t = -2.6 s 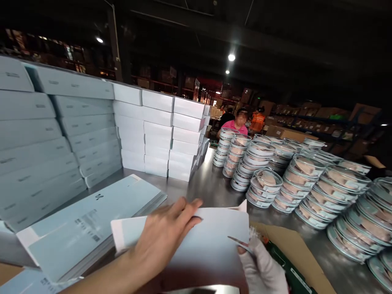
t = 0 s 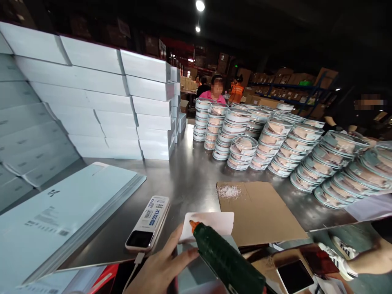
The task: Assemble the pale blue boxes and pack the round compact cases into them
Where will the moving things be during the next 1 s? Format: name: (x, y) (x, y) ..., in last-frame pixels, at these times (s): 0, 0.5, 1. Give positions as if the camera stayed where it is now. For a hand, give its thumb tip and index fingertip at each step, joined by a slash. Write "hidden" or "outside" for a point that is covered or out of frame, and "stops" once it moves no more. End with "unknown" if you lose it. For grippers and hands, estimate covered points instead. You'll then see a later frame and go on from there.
pale blue box: (205, 261) (203, 264) (198, 269)
left hand: outside/(201, 250) outside/(193, 250) outside/(180, 258)

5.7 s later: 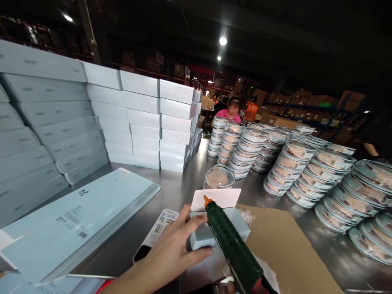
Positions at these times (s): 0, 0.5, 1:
pale blue box: (216, 229) (215, 238) (210, 245)
left hand: (205, 247)/(211, 219) (202, 248)/(207, 222) (189, 260)/(201, 231)

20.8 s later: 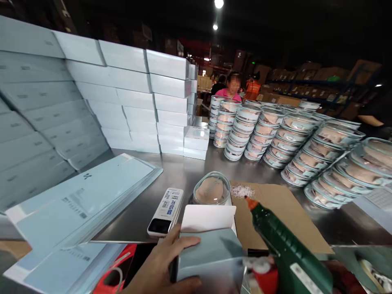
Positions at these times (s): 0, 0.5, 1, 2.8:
left hand: (190, 284)/(195, 241) (202, 287)/(207, 246) (182, 283)/(188, 241) unknown

